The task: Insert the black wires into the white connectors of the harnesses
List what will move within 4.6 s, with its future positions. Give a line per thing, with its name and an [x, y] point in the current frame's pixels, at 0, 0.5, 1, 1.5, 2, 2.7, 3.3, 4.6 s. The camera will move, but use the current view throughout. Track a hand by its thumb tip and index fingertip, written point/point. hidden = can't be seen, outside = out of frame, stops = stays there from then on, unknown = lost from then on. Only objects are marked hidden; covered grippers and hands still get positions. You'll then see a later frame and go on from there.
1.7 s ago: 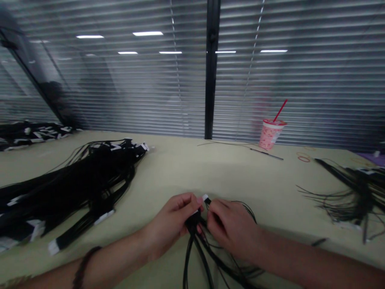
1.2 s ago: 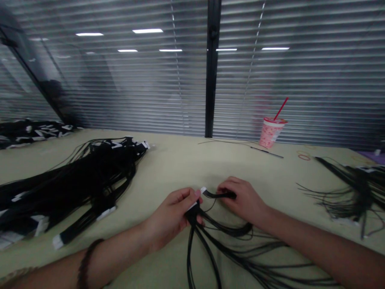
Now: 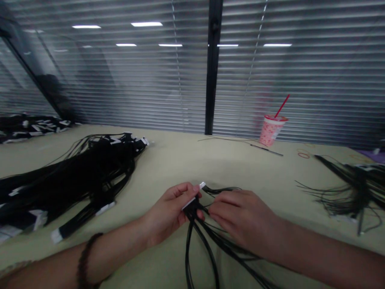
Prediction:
black wire harness with white connectors: [192, 210] [194, 208] [198, 210] [200, 222] [198, 218] [194, 219] [191, 211] [193, 215]
left hand: [198, 188]/[201, 196] [197, 189]/[197, 197] [202, 192]/[199, 204] [210, 200]/[203, 215] [205, 195]/[200, 211] [206, 196]/[200, 211] [199, 186]/[201, 199] [203, 193]/[204, 206]
right hand: [214, 218]/[215, 226] [216, 217]/[210, 220] [204, 215]/[204, 218] [217, 233]/[206, 229] [212, 225]/[210, 233] [220, 224]/[214, 224] [316, 123]/[301, 125] [215, 208]/[217, 215]

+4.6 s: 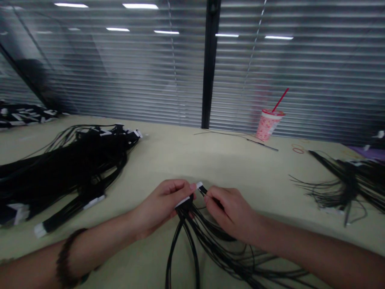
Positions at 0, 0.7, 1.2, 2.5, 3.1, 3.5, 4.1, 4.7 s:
black wire harness with white connectors: [185, 209] [185, 212] [183, 207] [181, 201] [184, 205] [188, 212] [187, 217] [188, 222]
left hand: [196, 186]/[196, 199] [198, 190]/[195, 203] [195, 186]/[194, 197] [190, 177]/[191, 188] [193, 181]/[192, 194] [196, 187]/[194, 198] [198, 193]/[196, 203] [201, 195]/[201, 206]
right hand: [208, 201]/[210, 209] [205, 202]/[208, 209] [214, 187]/[217, 179] [223, 176]/[224, 174] [205, 219]/[211, 229] [198, 214]/[202, 230] [194, 217]/[202, 234] [194, 218]/[200, 231]

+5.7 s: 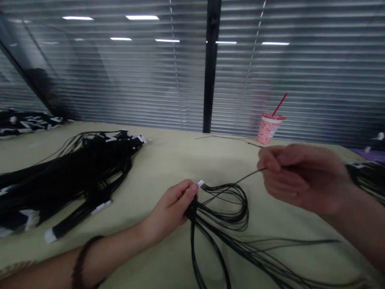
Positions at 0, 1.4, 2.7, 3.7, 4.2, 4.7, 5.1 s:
left hand: [199, 185]/[195, 201] [199, 184]/[199, 202] [204, 193]/[199, 210] [201, 188]/[197, 204] stops
right hand: [272, 159]/[269, 171] [217, 214]/[220, 223] [214, 212]/[217, 219] [225, 203]/[221, 206] [213, 228]/[212, 234] [223, 202]/[224, 205] [221, 204]/[207, 199]

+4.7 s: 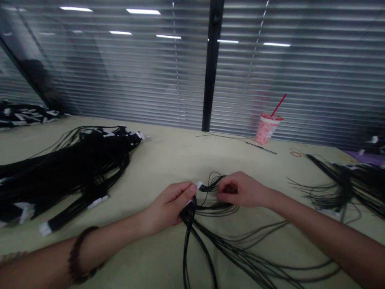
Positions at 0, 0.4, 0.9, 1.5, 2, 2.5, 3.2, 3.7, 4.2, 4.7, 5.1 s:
left hand: [200, 188]/[193, 203] [199, 187]/[193, 201] [197, 182]/[193, 199] [197, 182]/[192, 198] [199, 186]/[193, 202] [202, 193]/[196, 208] [198, 182]/[194, 198] [199, 183]/[193, 198] [197, 182]/[192, 201] stops
right hand: [220, 199]/[220, 202] [218, 201]/[205, 196] [225, 192]/[224, 193] [206, 208]/[205, 190] [209, 218]/[204, 223] [199, 223]/[205, 228] [225, 218]/[208, 210] [289, 123]/[276, 134] [221, 207]/[225, 217] stops

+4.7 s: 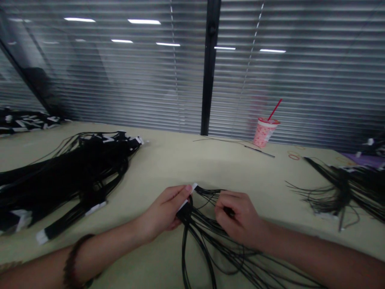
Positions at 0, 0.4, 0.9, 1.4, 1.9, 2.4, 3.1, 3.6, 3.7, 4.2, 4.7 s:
black wire harness with white connectors: [185, 213] [186, 212] [187, 215] [187, 222] [185, 212] [187, 217] [186, 210] [187, 211] [186, 211] [187, 214] [186, 214]
left hand: [194, 187]/[190, 206] [193, 187]/[190, 205] [196, 189]/[193, 205] [201, 198]/[196, 213] [195, 187]/[191, 205] [199, 192]/[193, 207] [194, 185]/[191, 200] [193, 185]/[189, 200] [193, 185]/[188, 201] [195, 188]/[191, 204] [196, 189]/[192, 204]
right hand: [221, 211]/[226, 220] [219, 212]/[225, 220] [212, 210]/[214, 218] [211, 212]/[216, 220] [212, 204]/[214, 207] [216, 201]/[213, 196] [220, 187]/[222, 177] [216, 211]/[211, 209] [212, 222]/[209, 219] [225, 196]/[219, 200] [224, 208]/[220, 198]

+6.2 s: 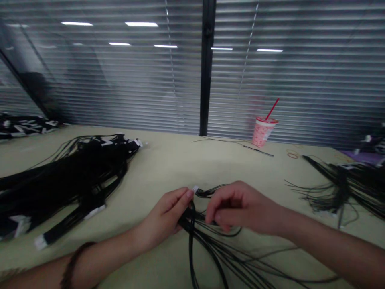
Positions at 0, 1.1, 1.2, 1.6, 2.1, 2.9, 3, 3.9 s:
black wire harness with white connectors: [188, 218] [183, 212] stops
right hand: [220, 216]/[209, 216] [218, 217]/[223, 225] [218, 218]/[223, 226] [216, 218]/[221, 224] stops

